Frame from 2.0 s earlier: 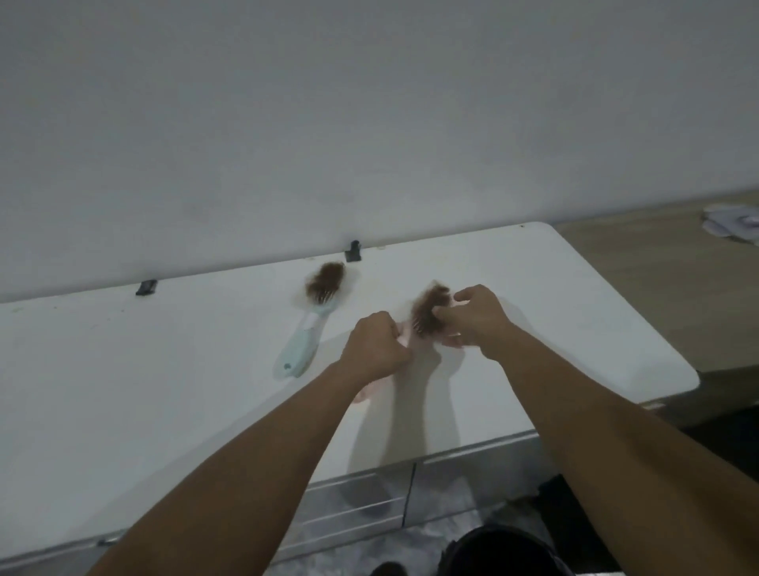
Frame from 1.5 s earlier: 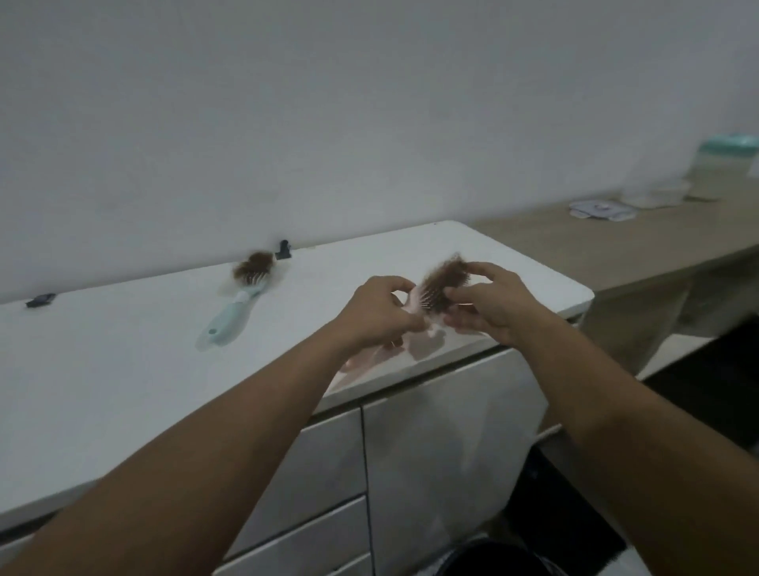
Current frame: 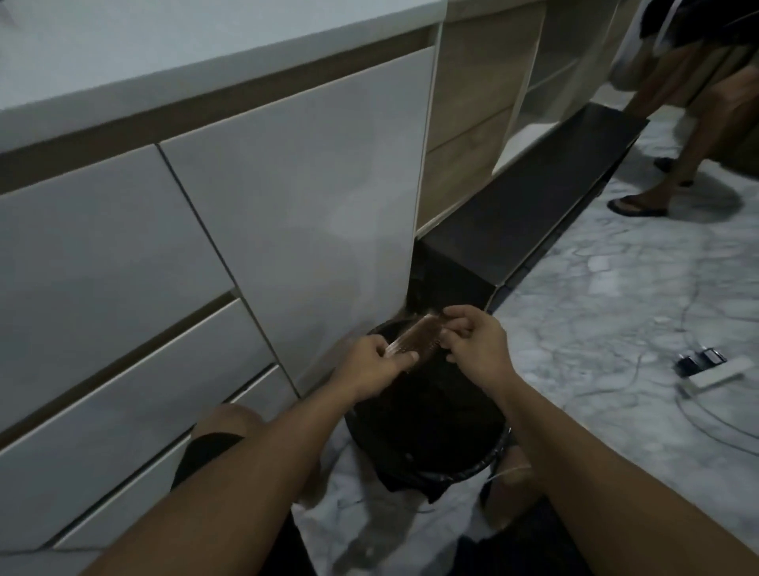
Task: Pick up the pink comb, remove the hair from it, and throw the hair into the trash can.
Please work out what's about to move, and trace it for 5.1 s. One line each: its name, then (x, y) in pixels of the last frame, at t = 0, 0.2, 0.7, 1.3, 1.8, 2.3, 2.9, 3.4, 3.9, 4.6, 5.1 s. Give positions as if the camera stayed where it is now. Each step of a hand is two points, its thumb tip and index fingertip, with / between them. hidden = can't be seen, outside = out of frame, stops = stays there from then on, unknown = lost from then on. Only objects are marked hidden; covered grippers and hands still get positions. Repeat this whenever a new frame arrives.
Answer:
pink hairbrush: (390, 353) (399, 365) (402, 392) (397, 403) (392, 392) (392, 394) (400, 396) (392, 393) (401, 391) stops
clump of brown hair: (421, 338) (431, 356) (436, 394) (432, 401) (430, 390) (433, 393) (436, 397) (431, 391) (434, 387) (440, 389) (446, 385)
left hand: (417, 355)/(395, 363) (427, 362)/(400, 379) (428, 394)/(402, 402) (420, 406)/(393, 416) (413, 395)/(389, 402) (409, 396)/(390, 400) (416, 402)/(401, 404) (406, 395)/(395, 407) (401, 400)/(405, 401) stops
right hand: (443, 332)/(443, 313) (449, 351)/(440, 334) (454, 388)/(448, 360) (440, 402)/(436, 371) (454, 388)/(452, 378) (456, 385)/(452, 382) (450, 392)/(444, 385) (444, 398)/(438, 392) (425, 405)/(424, 389) (442, 395)/(444, 391) (434, 397)/(441, 368)

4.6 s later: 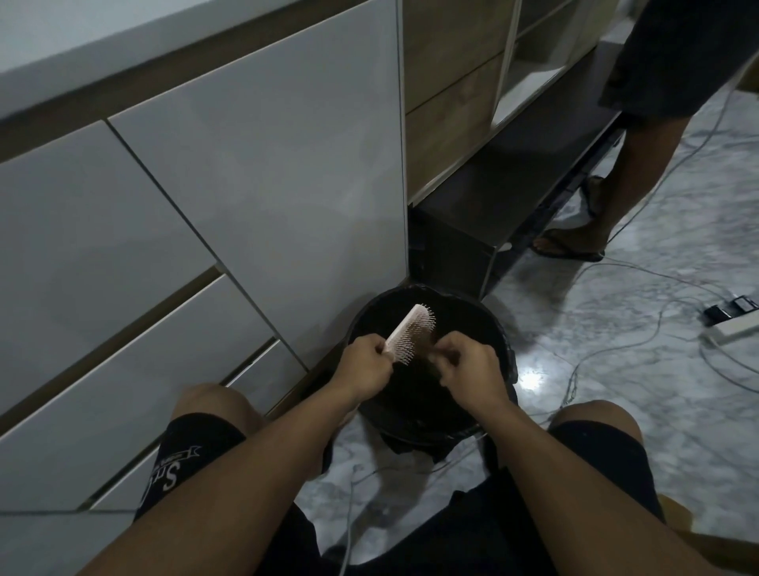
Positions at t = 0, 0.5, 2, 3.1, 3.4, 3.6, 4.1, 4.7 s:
pink hairbrush: (389, 350) (389, 356) (403, 364) (401, 366) (400, 369) (396, 366) (391, 372) (383, 376)
clump of brown hair: (428, 349) (433, 344) (434, 353) (447, 336) (451, 338) (434, 345) stops
left hand: (390, 353)/(394, 359) (390, 359)/(395, 362) (403, 377)/(415, 371) (406, 365)/(411, 362) (404, 368)/(412, 368) (397, 366)/(408, 372) (389, 368)/(400, 371) (379, 377)/(387, 383)
right hand: (431, 355)/(433, 351) (421, 357)/(429, 328) (417, 358)/(418, 343) (434, 339)/(440, 334) (448, 339)/(454, 339) (418, 359)/(416, 335) (440, 344)/(439, 335) (450, 343)/(443, 336)

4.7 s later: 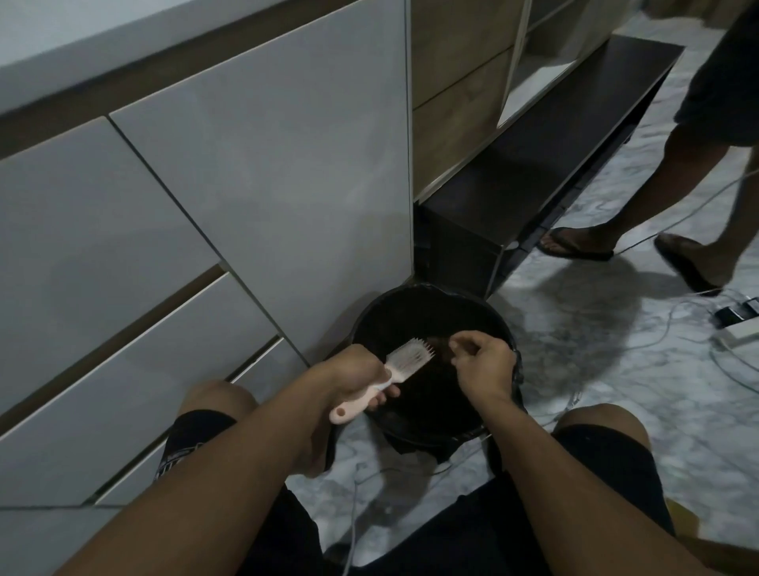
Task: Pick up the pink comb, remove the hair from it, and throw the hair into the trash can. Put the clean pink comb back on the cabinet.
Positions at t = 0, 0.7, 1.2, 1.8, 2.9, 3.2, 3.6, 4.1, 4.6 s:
pink hairbrush: (387, 376) (367, 360) (379, 359) (400, 369) (377, 305) (315, 188) outside outside outside
left hand: (383, 378)/(391, 384) (365, 367)/(368, 374) (378, 367)/(383, 369) (398, 379)/(405, 376) (378, 312)/(378, 303) (316, 219)/(309, 188) outside outside outside
right hand: (455, 344)/(448, 337) (427, 384)/(434, 341) (435, 364)/(439, 357) (429, 350)/(429, 338) (414, 278)/(421, 261) (374, 121)/(385, 99) outside outside outside

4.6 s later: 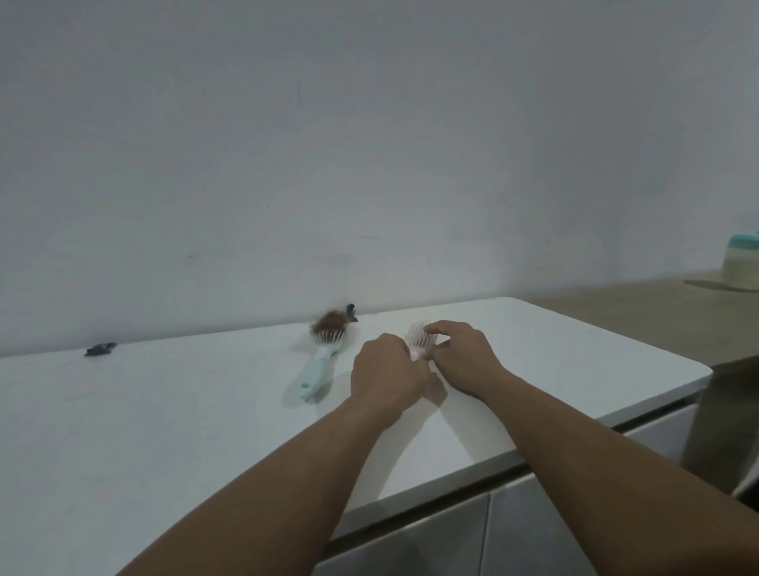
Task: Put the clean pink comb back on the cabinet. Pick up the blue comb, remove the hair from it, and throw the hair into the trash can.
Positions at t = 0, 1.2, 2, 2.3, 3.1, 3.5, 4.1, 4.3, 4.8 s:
light blue hairbrush: (323, 357) (418, 314) (641, 445) outside outside outside outside outside outside
clump of brown hair: (332, 322) (430, 269) (670, 354) (722, 478) outside outside outside outside outside
left hand: (425, 353)/(406, 370) (411, 343)/(424, 328) (679, 521)/(665, 439) outside/(732, 553) outside outside outside outside outside
right hand: (432, 354)/(424, 331) (449, 273)/(450, 270) (711, 391)/(719, 343) outside outside outside outside outside outside

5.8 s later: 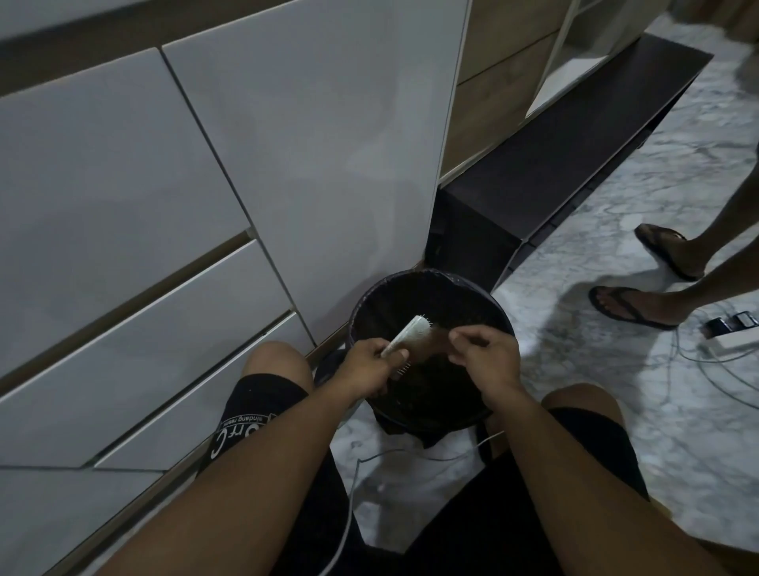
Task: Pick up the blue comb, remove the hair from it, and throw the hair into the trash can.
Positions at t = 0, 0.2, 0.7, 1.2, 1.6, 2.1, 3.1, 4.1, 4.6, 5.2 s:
light blue hairbrush: (385, 354) (385, 357) (385, 354) (381, 353) (380, 351) (384, 376) (382, 377) (388, 382) stops
left hand: (403, 349)/(403, 355) (406, 356)/(406, 357) (403, 351)/(403, 353) (399, 348)/(398, 356) (396, 343)/(394, 354) (397, 350)/(402, 365) (394, 357)/(397, 372) (386, 379)/(404, 379) (391, 374)/(407, 377) (391, 375)/(408, 373)
right hand: (451, 337)/(449, 335) (441, 337)/(450, 334) (463, 337)/(462, 331) (453, 339)/(454, 315) (445, 349)/(443, 343) (418, 371)/(418, 340) (449, 351)/(446, 348) (417, 368)/(408, 351) (424, 364)/(420, 350) (428, 360)/(425, 339)

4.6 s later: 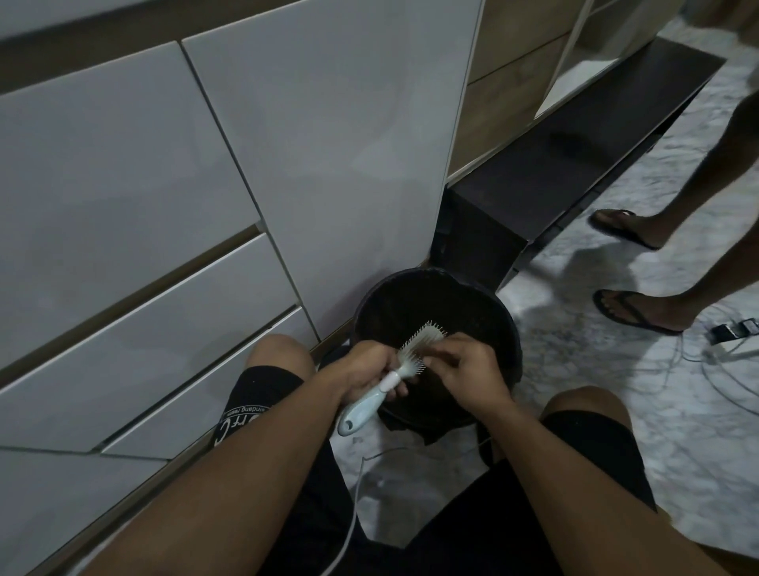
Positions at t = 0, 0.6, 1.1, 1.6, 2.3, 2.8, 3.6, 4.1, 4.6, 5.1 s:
light blue hairbrush: (394, 376) (392, 378) (395, 374) (395, 374) (399, 375) (402, 365) (408, 364) (412, 368) (409, 367) (403, 358)
left hand: (395, 370)/(410, 373) (395, 370)/(411, 369) (398, 367)/(410, 361) (401, 366)/(412, 361) (405, 367)/(420, 359) (410, 361)/(420, 346) (412, 373)/(419, 351) (416, 378)/(425, 359) (409, 377)/(415, 360) (399, 363)/(413, 351)
right hand: (427, 360)/(424, 347) (432, 356)/(429, 336) (447, 343)/(440, 329) (456, 340)/(455, 335) (449, 347)/(449, 334) (449, 343)/(455, 317) (431, 348)/(431, 351) (432, 350)/(427, 344) (465, 331)/(458, 335) (430, 345)/(438, 331)

